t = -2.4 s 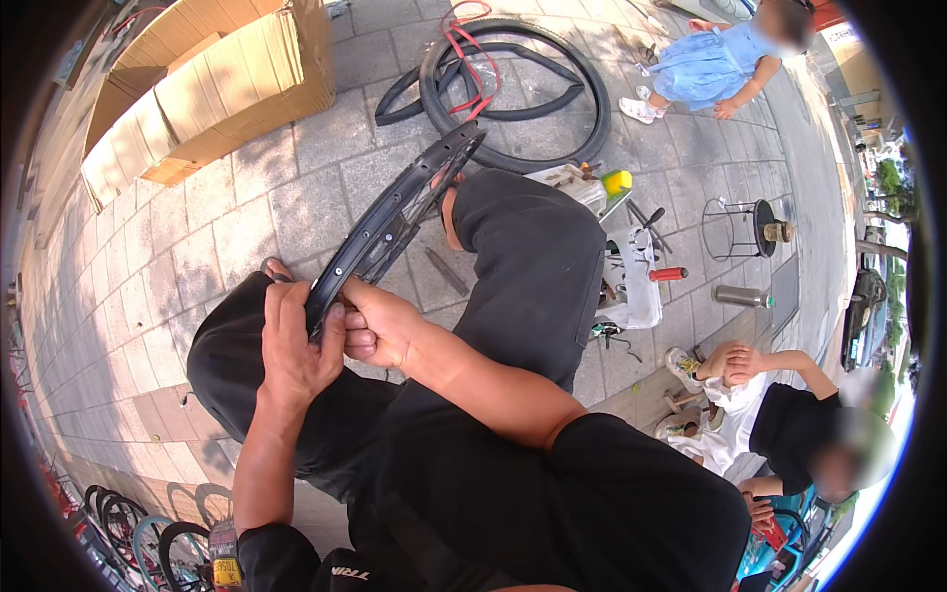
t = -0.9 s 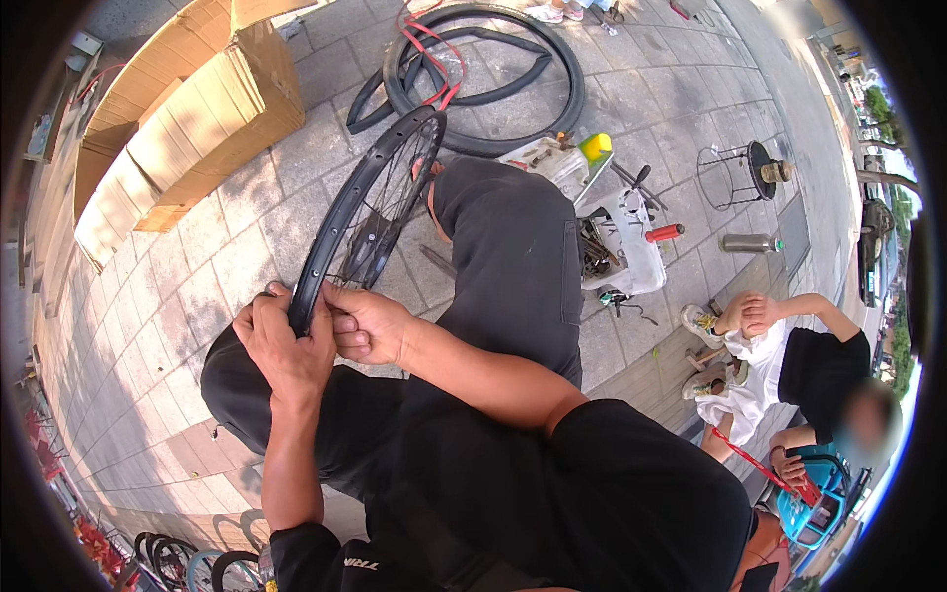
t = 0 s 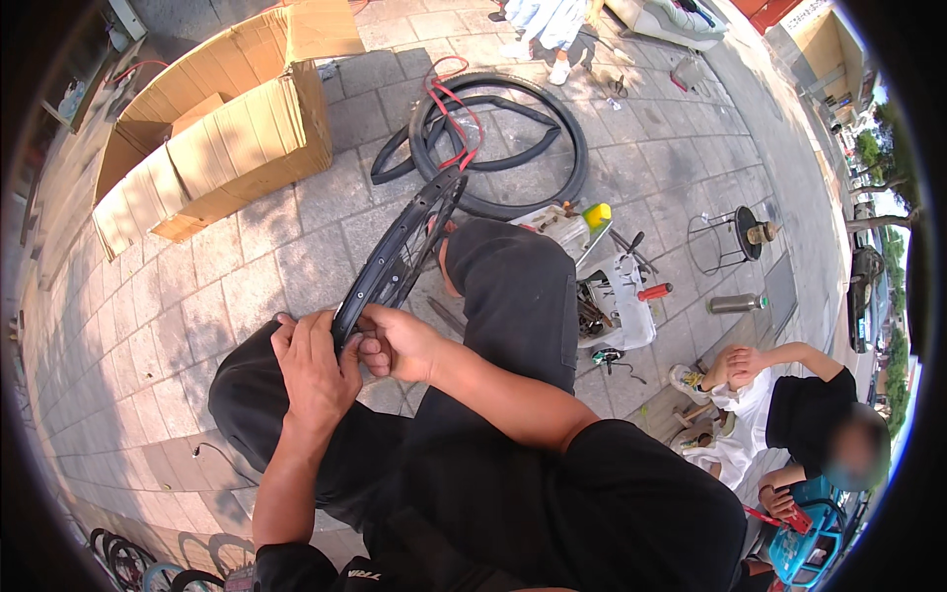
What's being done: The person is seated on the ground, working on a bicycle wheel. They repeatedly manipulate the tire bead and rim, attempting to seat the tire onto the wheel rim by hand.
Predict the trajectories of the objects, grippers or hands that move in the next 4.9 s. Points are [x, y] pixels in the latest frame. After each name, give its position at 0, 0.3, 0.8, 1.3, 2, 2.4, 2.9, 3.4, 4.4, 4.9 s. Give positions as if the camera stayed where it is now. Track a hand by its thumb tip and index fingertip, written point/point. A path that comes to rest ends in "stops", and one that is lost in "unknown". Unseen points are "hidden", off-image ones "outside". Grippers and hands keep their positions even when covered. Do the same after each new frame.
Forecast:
black spoked bicycle wheel: [400, 263] [404, 264] [408, 260] [410, 257] [401, 251] [406, 254] [404, 256] [405, 252] [389, 246] [384, 266]
left hand: [348, 342]/[329, 314] [356, 330]/[333, 317] [359, 337]/[342, 305] [360, 324]/[341, 327] [351, 325]/[330, 308] [360, 328]/[339, 295] [355, 312]/[333, 312] [354, 323]/[333, 300] [350, 315]/[329, 290] [310, 307]/[293, 287]
right hand: [354, 306]/[360, 332] [366, 315]/[369, 337] [358, 305]/[368, 327] [369, 306]/[372, 331] [363, 296]/[369, 325] [350, 293]/[366, 321] [369, 303]/[373, 330] [354, 296]/[364, 323] [356, 280]/[356, 310] [326, 292]/[326, 315]

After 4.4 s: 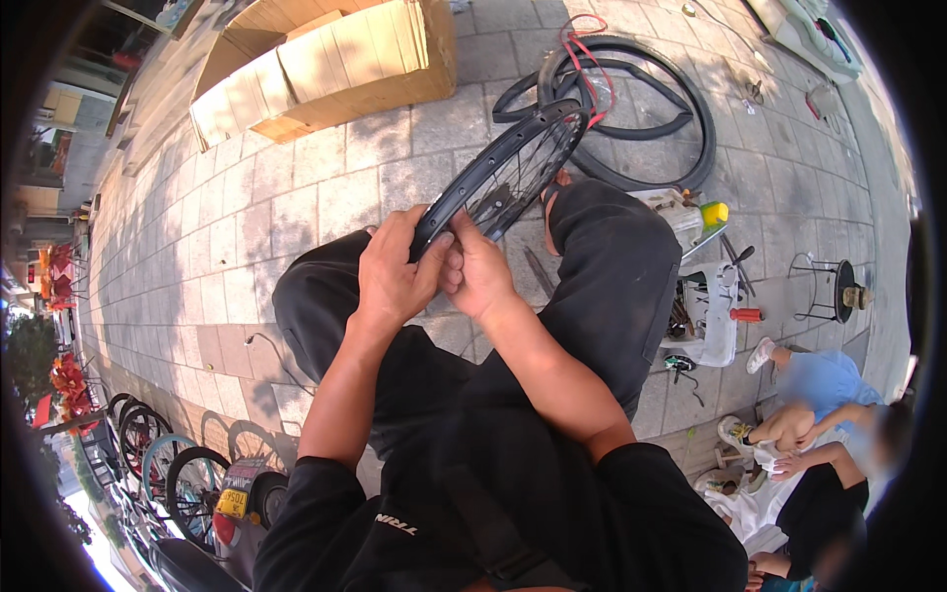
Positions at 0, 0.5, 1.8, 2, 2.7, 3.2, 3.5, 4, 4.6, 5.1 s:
black spoked bicycle wheel: [503, 181] [492, 201] [447, 191] stops
round black spoke wrench: hidden [422, 214] [390, 180] [387, 183] stops
left hand: [444, 241]/[428, 210] [405, 223]/[392, 200] [347, 165]/[370, 190] [346, 168]/[371, 190] [355, 174]/[375, 189] [350, 175]/[367, 200] [350, 175]/[368, 201] [392, 203]/[380, 179] [395, 194]/[373, 198] [398, 196]/[372, 198]
right hand: [459, 207]/[452, 238] [425, 212]/[420, 235] [395, 184]/[393, 213] [392, 186]/[385, 208] [397, 185]/[408, 216] [397, 187]/[397, 216] [399, 188]/[397, 215] [396, 184]/[406, 206] [404, 206]/[404, 194] [401, 201]/[392, 185]

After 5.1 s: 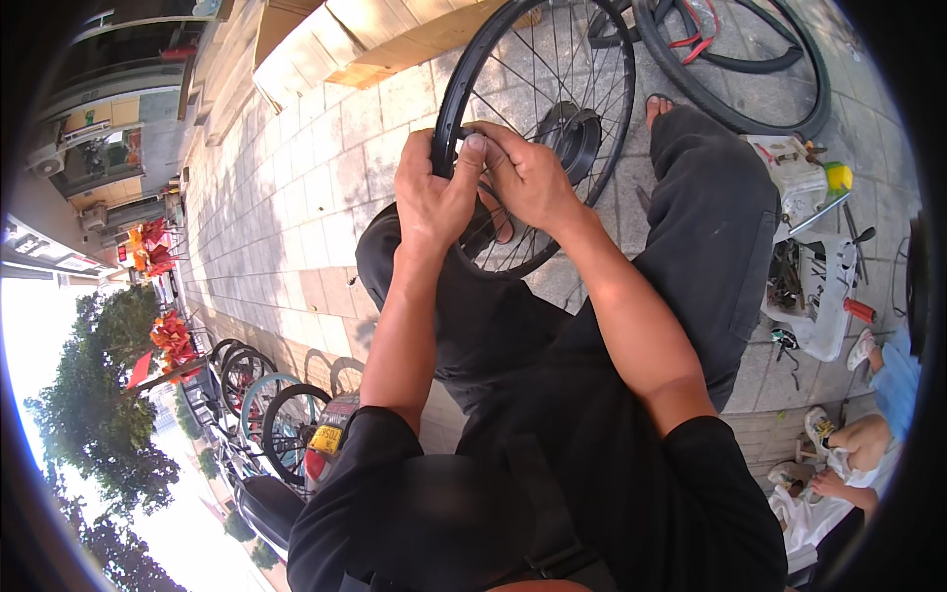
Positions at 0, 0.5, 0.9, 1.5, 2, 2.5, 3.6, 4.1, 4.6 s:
round black spoke wrench: [469, 133] [474, 136] [481, 140] [481, 137] [475, 161] [472, 160] [481, 154] stops
left hand: [479, 141]/[451, 144] [471, 148]/[450, 126] [472, 156]/[458, 130] [432, 134]/[457, 152] [424, 131]/[451, 150] [422, 134]/[448, 154] [433, 136]/[458, 157] stops
right hand: [484, 145]/[473, 127] [487, 124]/[483, 160] [485, 154]/[477, 126] [481, 138]/[489, 137] [482, 162]/[484, 161] [476, 165]/[482, 160] [486, 157]/[500, 154] [483, 158]/[500, 155] [480, 161]/[497, 157]

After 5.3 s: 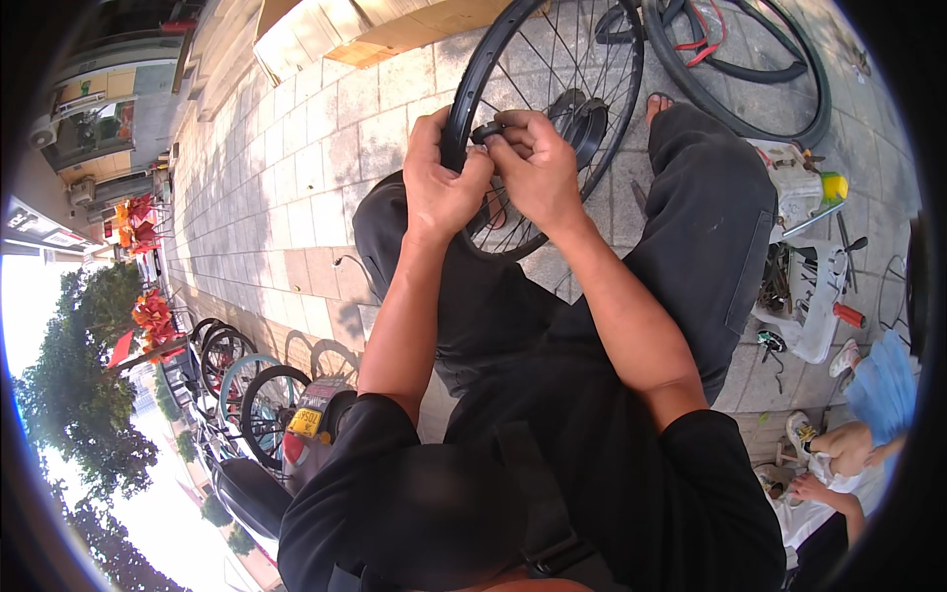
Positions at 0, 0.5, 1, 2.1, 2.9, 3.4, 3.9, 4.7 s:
black spoked bicycle wheel: [546, 120] [543, 121] [545, 119] [582, 116] [592, 124] [599, 121] [594, 114] [601, 110]
left hand: [477, 150]/[457, 116] [477, 148]/[456, 119] [485, 138]/[455, 114] [544, 155]/[524, 112] [557, 161]/[534, 130] [569, 168]/[545, 142] [562, 176]/[539, 133] [577, 162]/[547, 145]
right hand: [491, 138]/[497, 120] [491, 138]/[493, 121] [492, 140]/[492, 127] [567, 112]/[556, 136] [591, 127]/[580, 155] [593, 140]/[568, 133] [584, 123]/[574, 151] [608, 126]/[586, 126]

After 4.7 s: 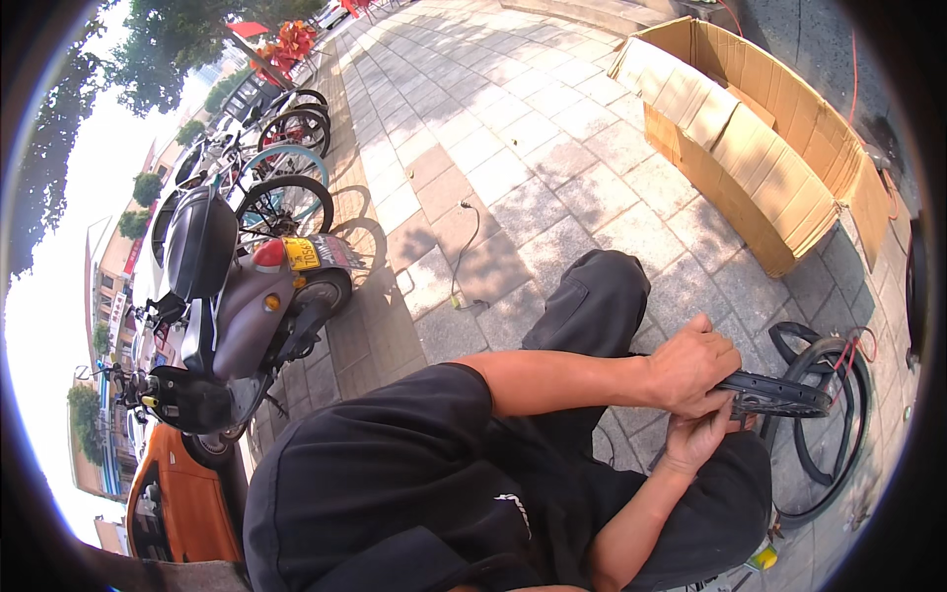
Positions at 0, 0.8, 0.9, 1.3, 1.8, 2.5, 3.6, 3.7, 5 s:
black spoked bicycle wheel: [758, 397] [748, 379] [743, 370] [749, 394] [741, 401] [742, 404] [745, 387] [749, 387] [730, 370]
round black spoke wrench: hidden hidden hidden [709, 347] hidden hidden [746, 349] [750, 347] [746, 355]
left hand: [716, 400]/[719, 374] [721, 370]/[731, 346] [715, 359]/[726, 334] [714, 362]/[748, 332] [738, 360]/[747, 332] [727, 357]/[755, 328] [745, 364]/[760, 328] [745, 358]/[767, 325] [721, 324]/[739, 300]
right hand: [734, 394]/[725, 378] [735, 379]/[717, 376] [728, 368]/[710, 363] [723, 345]/[710, 350] [740, 366]/[715, 366] [731, 339]/[718, 356] [754, 363]/[738, 351] [757, 362]/[741, 349] [746, 362]/[737, 360]

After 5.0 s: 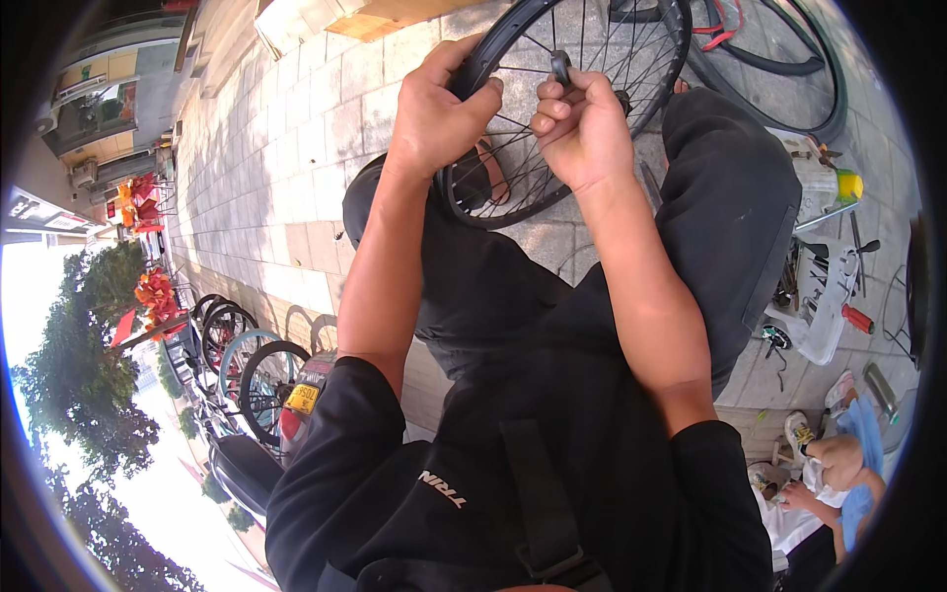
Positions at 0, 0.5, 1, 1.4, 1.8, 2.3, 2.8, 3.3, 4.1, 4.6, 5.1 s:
round black spoke wrench: [561, 68] [501, 67] [497, 68] [509, 83] [493, 77] [502, 71] [491, 66] [521, 63] [485, 87] [472, 95] [484, 92]
left hand: [495, 85]/[485, 49] [491, 82]/[480, 46] [485, 80]/[474, 46] [505, 94]/[488, 53] [500, 94]/[484, 62] [508, 79]/[476, 68] [498, 86]/[467, 69] [476, 96]/[468, 74] [436, 52]/[462, 66] [433, 54]/[452, 86] [444, 56]/[462, 85]
right hand: [569, 73]/[559, 82] [509, 73]/[497, 106] [500, 72]/[491, 101] [521, 59]/[501, 91] [511, 74]/[498, 94] [522, 58]/[497, 86] [509, 55]/[491, 82] [534, 56]/[518, 85] [493, 89]/[489, 127] [472, 101]/[469, 123] [492, 88]/[474, 120]

